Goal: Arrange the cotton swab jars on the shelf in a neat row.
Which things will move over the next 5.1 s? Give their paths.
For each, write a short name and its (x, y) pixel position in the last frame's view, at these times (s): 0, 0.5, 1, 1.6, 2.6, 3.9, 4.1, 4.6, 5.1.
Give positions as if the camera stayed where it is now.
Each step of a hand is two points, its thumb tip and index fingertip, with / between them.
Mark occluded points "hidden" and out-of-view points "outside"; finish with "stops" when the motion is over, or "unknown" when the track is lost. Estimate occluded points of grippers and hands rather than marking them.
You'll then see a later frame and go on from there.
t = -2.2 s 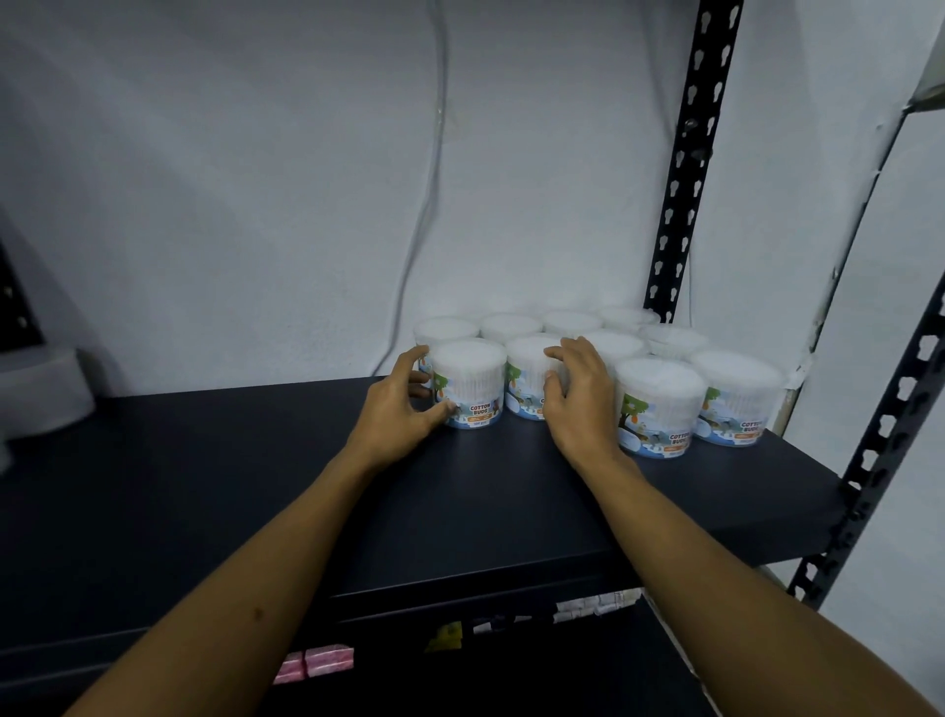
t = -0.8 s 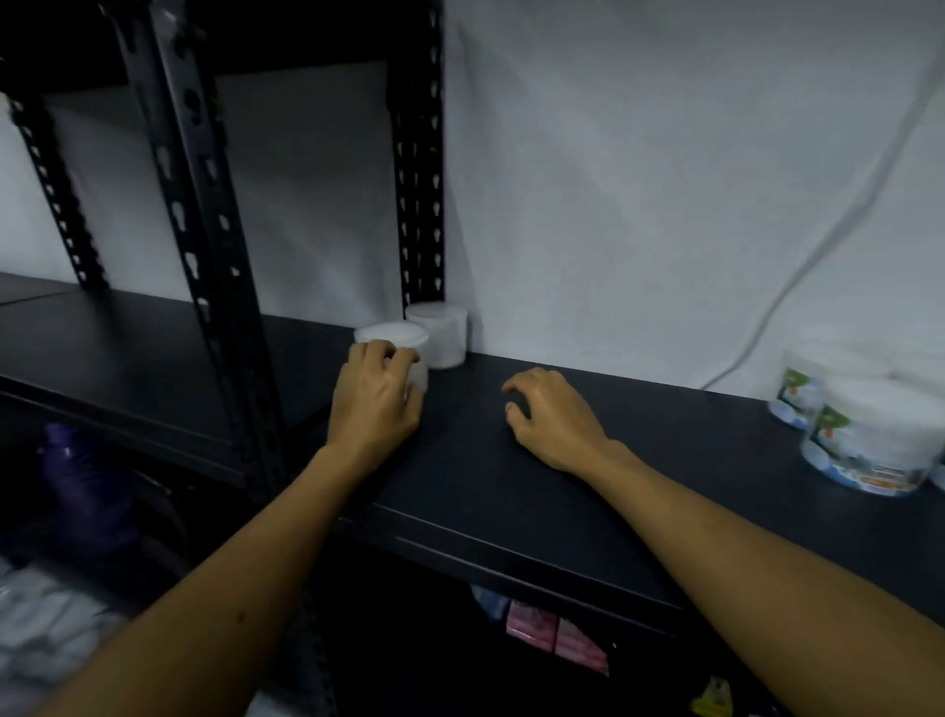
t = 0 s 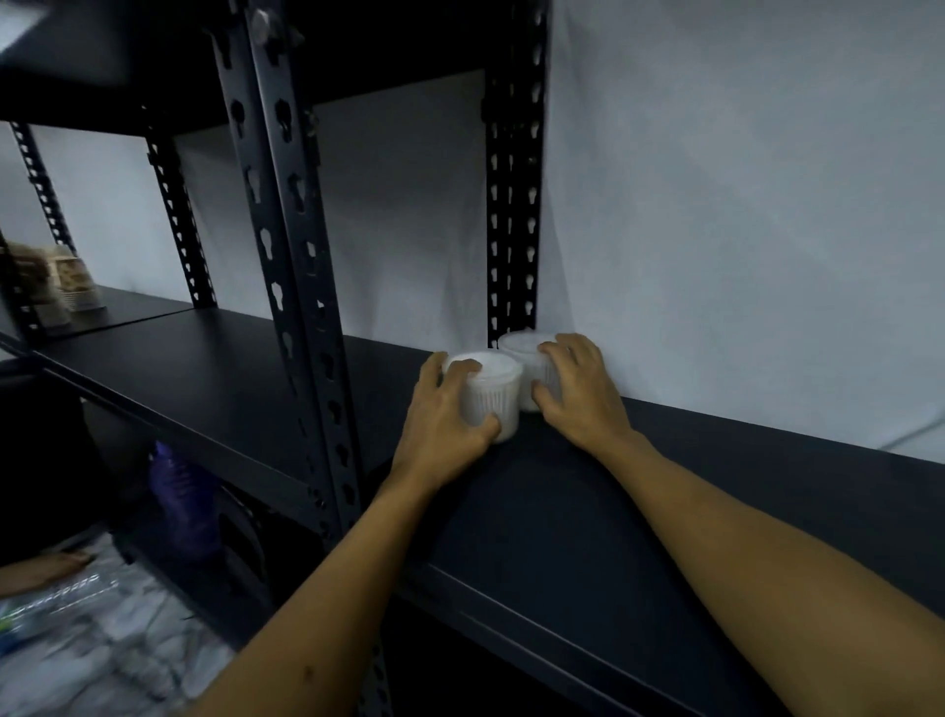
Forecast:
white cotton swab jar: (489, 396) (498, 406) (547, 444) (804, 544) outside outside outside outside outside
white cotton swab jar: (529, 370) (570, 406) (639, 459) outside outside outside outside outside outside
left hand: (497, 417)/(474, 362) (502, 432)/(486, 379) (558, 484)/(541, 419) (859, 621)/(858, 514) outside outside outside outside outside
right hand: (536, 387)/(544, 349) (571, 411)/(581, 373) (652, 471)/(657, 423) outside outside outside outside unknown

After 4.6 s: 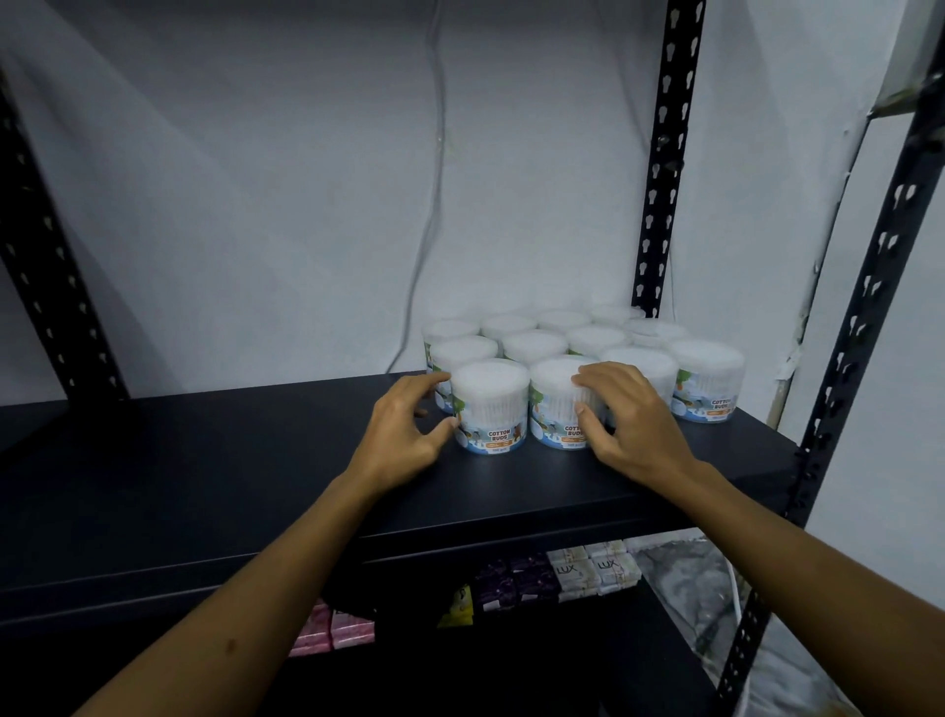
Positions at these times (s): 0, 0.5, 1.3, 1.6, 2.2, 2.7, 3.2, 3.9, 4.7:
left hand: (454, 421)/(449, 373) (467, 421)/(457, 376) (434, 401)/(419, 355) (433, 387)/(435, 343) (451, 387)/(444, 345) (451, 390)/(444, 346) (419, 378)/(405, 352) (431, 356)/(416, 322) (435, 357)/(421, 325)
right hand: (581, 404)/(579, 380) (581, 405)/(578, 380) (518, 391)/(512, 365) (508, 397)/(505, 384) (506, 396)/(505, 382) (506, 396)/(504, 384) (496, 396)/(499, 379) (477, 350)/(479, 342) (478, 349)/(479, 345)

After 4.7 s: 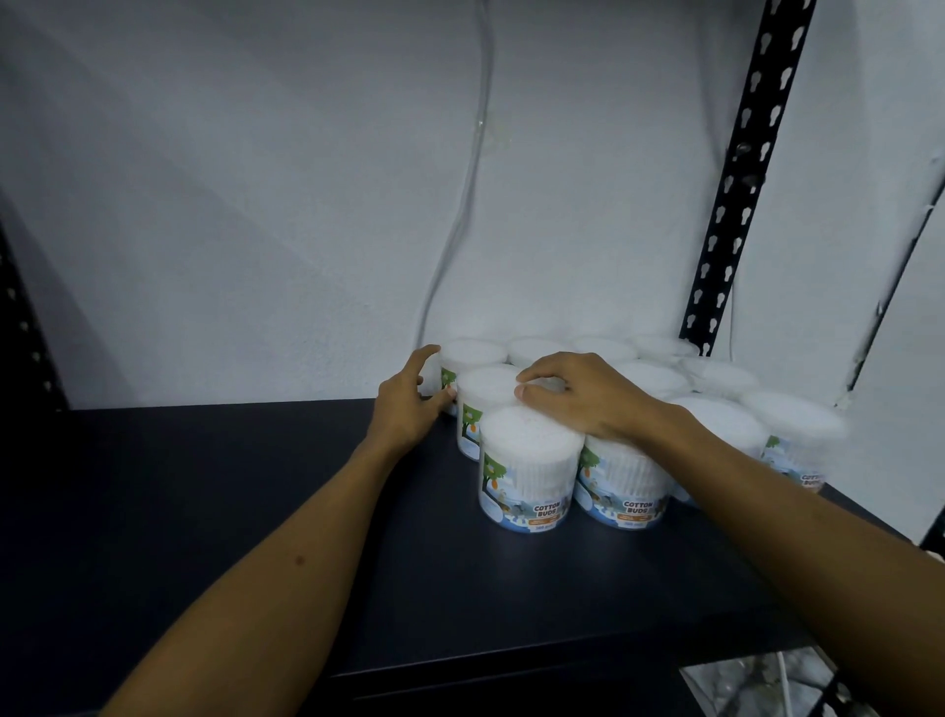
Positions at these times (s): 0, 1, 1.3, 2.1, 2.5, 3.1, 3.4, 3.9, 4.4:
left hand: (454, 387)/(438, 346) (454, 388)/(438, 345) (443, 399)/(430, 347) (648, 435)/(635, 410) (661, 464)/(638, 435) (666, 458)/(640, 426) (720, 460)/(690, 421) (716, 452)/(706, 421) (715, 453)/(702, 410)
right hand: (516, 389)/(514, 381) (516, 390)/(514, 382) (540, 353)/(530, 351) (718, 451)/(696, 423) (728, 448)/(707, 426) (809, 410)/(766, 390) (834, 446)/(807, 415) (837, 445)/(822, 434) (841, 450)/(819, 422)

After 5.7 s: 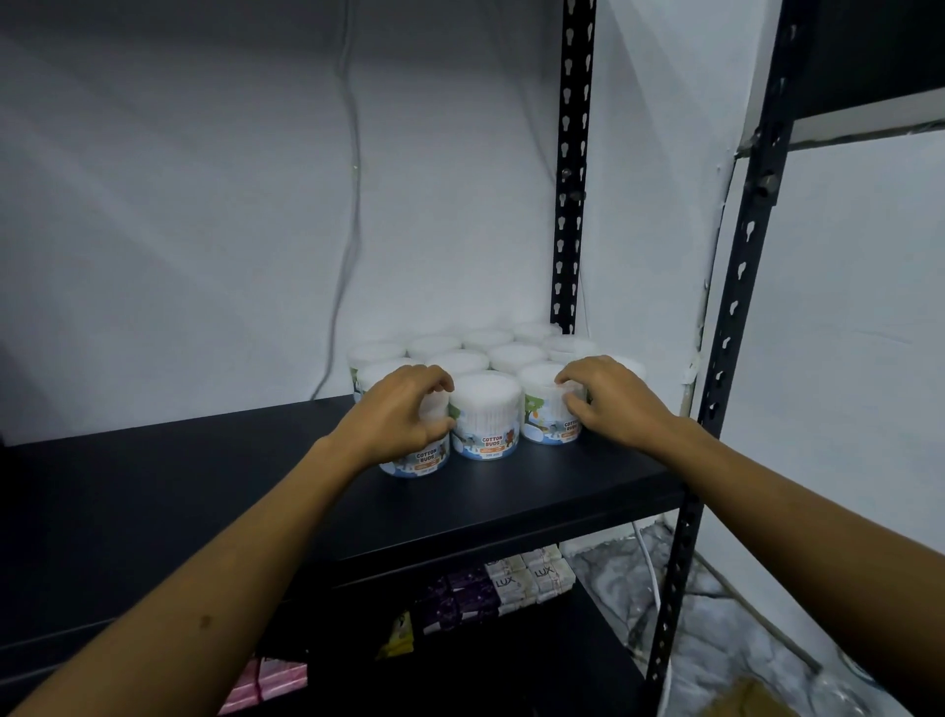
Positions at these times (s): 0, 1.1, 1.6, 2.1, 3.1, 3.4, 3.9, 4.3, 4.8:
left hand: (450, 419)/(449, 389) (418, 430)/(416, 400) (419, 429)/(418, 403) (422, 428)/(419, 401) (474, 403)/(475, 390) (514, 394)/(513, 380) (523, 399)/(527, 385) (513, 396)/(521, 382) (411, 349)/(415, 340)
right hand: (568, 397)/(558, 379) (529, 393)/(519, 376) (496, 411)/(491, 392) (502, 406)/(492, 392) (572, 374)/(560, 365) (634, 376)/(613, 368) (627, 375)/(607, 369) (636, 380)/(603, 368) (547, 360)/(526, 352)

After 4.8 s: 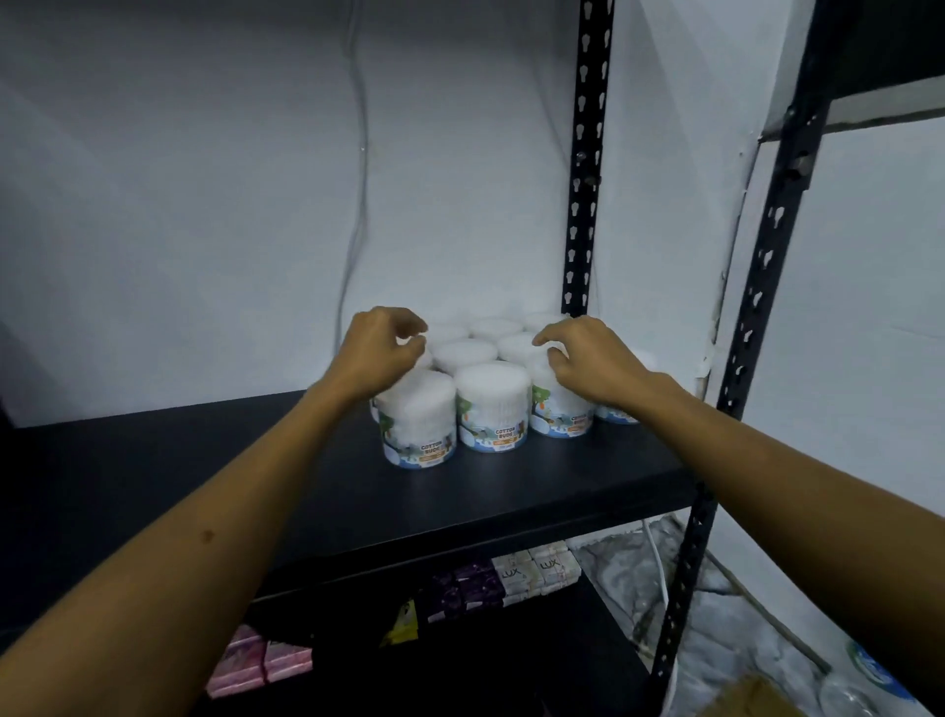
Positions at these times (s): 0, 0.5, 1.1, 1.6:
left hand: (418, 338)/(423, 329) (374, 413)/(363, 385) (365, 406)/(365, 393) (376, 387)/(366, 361)
right hand: (559, 351)/(537, 343) (399, 364)/(394, 359) (405, 370)/(398, 375) (407, 370)/(396, 375)

